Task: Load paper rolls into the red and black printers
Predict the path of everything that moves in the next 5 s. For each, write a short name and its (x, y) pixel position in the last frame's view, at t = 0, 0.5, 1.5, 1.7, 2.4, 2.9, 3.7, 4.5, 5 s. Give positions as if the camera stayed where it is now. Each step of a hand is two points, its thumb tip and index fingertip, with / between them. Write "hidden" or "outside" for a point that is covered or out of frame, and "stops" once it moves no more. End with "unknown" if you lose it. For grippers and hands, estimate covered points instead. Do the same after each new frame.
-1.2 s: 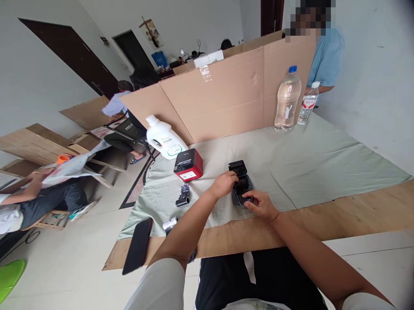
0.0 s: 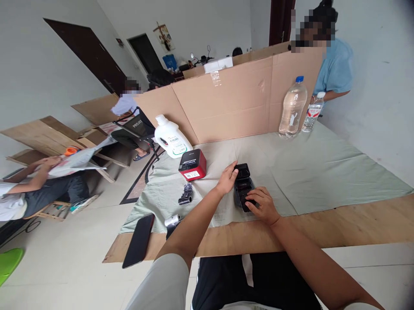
small black printer: (244, 189) (244, 191) (240, 188) (247, 180) (292, 156) stops
red printer with black lid: (193, 165) (193, 165) (193, 165) (193, 165) (193, 165) (192, 165) (244, 183) stops
left hand: (236, 169)/(238, 163) (243, 194)/(244, 187) (229, 193)/(230, 187) (242, 202)/(242, 191) (227, 189)/(226, 181) (181, 161)/(186, 160) (233, 186)/(230, 177) (229, 190)/(234, 176) (230, 189)/(227, 169)
right hand: (247, 201)/(246, 199) (246, 198)/(248, 185) (237, 199)/(244, 178) (248, 188)/(254, 169) (266, 154)/(276, 142) (194, 163)/(198, 159) (259, 187)/(255, 181) (248, 190)/(256, 177) (249, 189)/(256, 176)

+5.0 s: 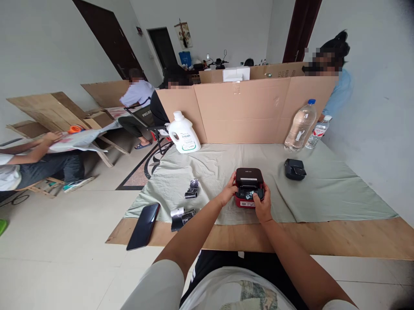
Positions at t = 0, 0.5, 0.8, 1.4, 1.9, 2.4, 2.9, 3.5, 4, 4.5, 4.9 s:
black paper roll with curled tail: hidden hidden (248, 184) (199, 194) (172, 206) (172, 201) stops
black paper roll with creased tail: (189, 216) (189, 216) (189, 216) (189, 216) (189, 216) (198, 229) (251, 194) (247, 188) (249, 187) (249, 189) hidden
left hand: (238, 191)/(235, 172) (250, 183)/(253, 182) (255, 185)/(255, 181) (199, 189)/(204, 182) (178, 204)/(182, 195) (195, 221)/(202, 214) (251, 187)/(255, 182) (250, 186)/(251, 182) (245, 175)/(252, 177) (241, 178)/(241, 169) (240, 195)/(241, 185)
right hand: (255, 194)/(262, 183) (265, 197)/(264, 189) (267, 196)/(263, 190) (267, 196)/(264, 191) (267, 196)/(264, 192) (266, 197)/(264, 192) (256, 202)/(268, 190) (252, 205)/(261, 192) (252, 200)/(251, 194) (251, 203)/(249, 196) (246, 201)/(254, 186)

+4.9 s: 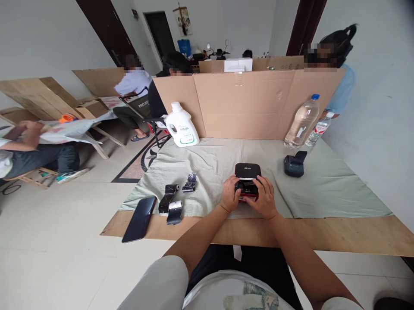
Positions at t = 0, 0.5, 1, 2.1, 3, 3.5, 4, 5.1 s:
small black printer: (294, 166) (294, 166) (294, 166) (294, 166) (258, 176) (245, 184) stops
red printer with black lid: (248, 183) (248, 180) (249, 182) (199, 157) stops
left hand: (239, 190)/(240, 179) (238, 190)/(240, 181) (240, 188)/(235, 176) (185, 159)/(182, 157) (245, 197)/(247, 187) (235, 191)/(238, 179) (235, 186)/(236, 177) (237, 183)/(238, 173)
right hand: (245, 195)/(253, 180) (243, 196)/(254, 178) (254, 185)/(255, 182) (231, 164)/(235, 160) (252, 183)/(268, 171) (252, 182)/(250, 182) (247, 187)/(252, 180) (247, 188)/(254, 177)

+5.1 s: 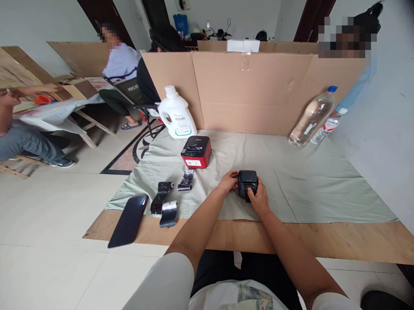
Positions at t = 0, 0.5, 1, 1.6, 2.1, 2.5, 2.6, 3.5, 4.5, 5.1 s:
black paper roll: hidden hidden hidden hidden (253, 181) (243, 177) (223, 199) (189, 213) stops
black paper roll with curled tail: (163, 193) (163, 193) (163, 193) (163, 193) (163, 193) (163, 193) (163, 193) hidden (246, 181) hidden
left hand: (238, 182)/(240, 171) (243, 183)/(239, 174) (244, 172)/(244, 168) (251, 179)/(251, 178) (250, 180)/(251, 175) (241, 179)/(242, 172) (225, 194)/(228, 186) unknown
right hand: (249, 188)/(257, 177) (249, 188)/(258, 176) (249, 188)/(257, 177) (257, 185)/(256, 178) (261, 185)/(258, 178) (261, 185)/(257, 179) (261, 186)/(257, 180) (256, 186)/(256, 180) (255, 189)/(251, 183) (257, 189)/(251, 186)

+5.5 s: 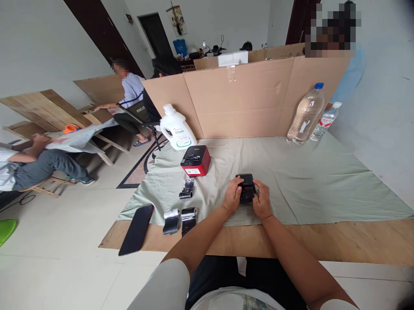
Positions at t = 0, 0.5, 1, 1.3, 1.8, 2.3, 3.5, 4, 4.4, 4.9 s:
small black printer: (246, 189) (245, 187) (243, 187) (260, 174) (299, 159) stops
red printer with black lid: (195, 160) (195, 160) (195, 160) (195, 160) (195, 160) (195, 160) (246, 184) stops
left hand: (240, 187)/(245, 181) (243, 191)/(245, 182) (223, 184)/(227, 180) (239, 187)/(239, 182) (242, 191)/(244, 188) (228, 176)/(221, 169) (256, 191)/(232, 171) (241, 193)/(232, 181) (233, 184)/(232, 170) (233, 188)/(241, 178)
right hand: (257, 194)/(252, 183) (252, 196)/(248, 184) (235, 196)/(251, 180) (254, 181)/(269, 169) (291, 164)/(310, 158) (253, 192)/(263, 181) (259, 191)/(263, 179) (266, 187)/(262, 179) (259, 196)/(255, 185) (250, 197)/(251, 193)

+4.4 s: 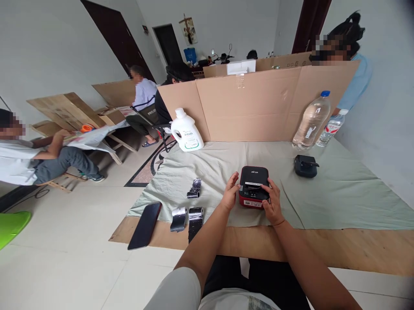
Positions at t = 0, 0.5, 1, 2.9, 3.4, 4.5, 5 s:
red printer with black lid: (254, 187) (254, 186) (254, 186) (254, 185) (255, 184) (258, 179) (256, 180)
black paper roll: (195, 220) (195, 220) (195, 220) (195, 220) (199, 224) (261, 190) (256, 186)
left hand: (239, 185)/(238, 172) (240, 189)/(247, 180) (242, 187)/(244, 169) unknown
right hand: (264, 198)/(261, 187) (256, 198)/(257, 194) (257, 199)/(258, 193) (253, 200)/(263, 187) (254, 199)/(262, 187) (260, 203)/(265, 186) (254, 201)/(255, 193)

